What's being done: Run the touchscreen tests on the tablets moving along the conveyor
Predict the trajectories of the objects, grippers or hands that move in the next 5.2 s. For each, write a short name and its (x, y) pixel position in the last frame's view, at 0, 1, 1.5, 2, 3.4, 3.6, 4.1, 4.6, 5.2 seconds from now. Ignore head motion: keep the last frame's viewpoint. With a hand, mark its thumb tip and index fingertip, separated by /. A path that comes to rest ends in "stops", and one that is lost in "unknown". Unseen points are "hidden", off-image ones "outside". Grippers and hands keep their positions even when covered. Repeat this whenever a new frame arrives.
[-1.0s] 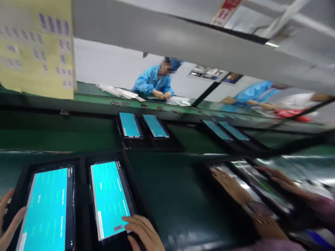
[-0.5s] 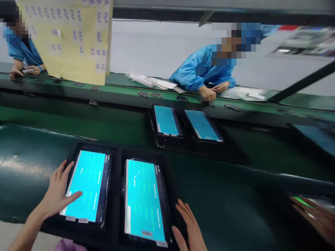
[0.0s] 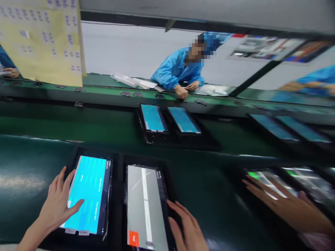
black tablet with lit screen: (147, 207) (147, 207) (147, 207) (147, 207) (147, 207) (147, 207) (141, 206) (137, 175) (142, 172)
left hand: (82, 196)/(74, 172) (89, 205)/(88, 187) (86, 200)/(85, 191) (86, 192)/(85, 178) (107, 161)/(99, 159) (107, 161)/(99, 159) (106, 160)/(99, 161) (105, 155)/(94, 165) (93, 171)/(100, 165)

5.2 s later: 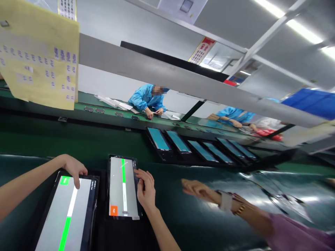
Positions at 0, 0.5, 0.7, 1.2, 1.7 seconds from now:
black tablet with lit screen: (70, 214) (76, 191) stops
left hand: (78, 189)/(84, 183) (92, 147)/(87, 147) (74, 151)/(69, 144) (76, 188)/(69, 160) (73, 176)/(65, 160)
right hand: (141, 181)/(136, 178) (136, 186)/(130, 183) (132, 192)/(126, 190) stops

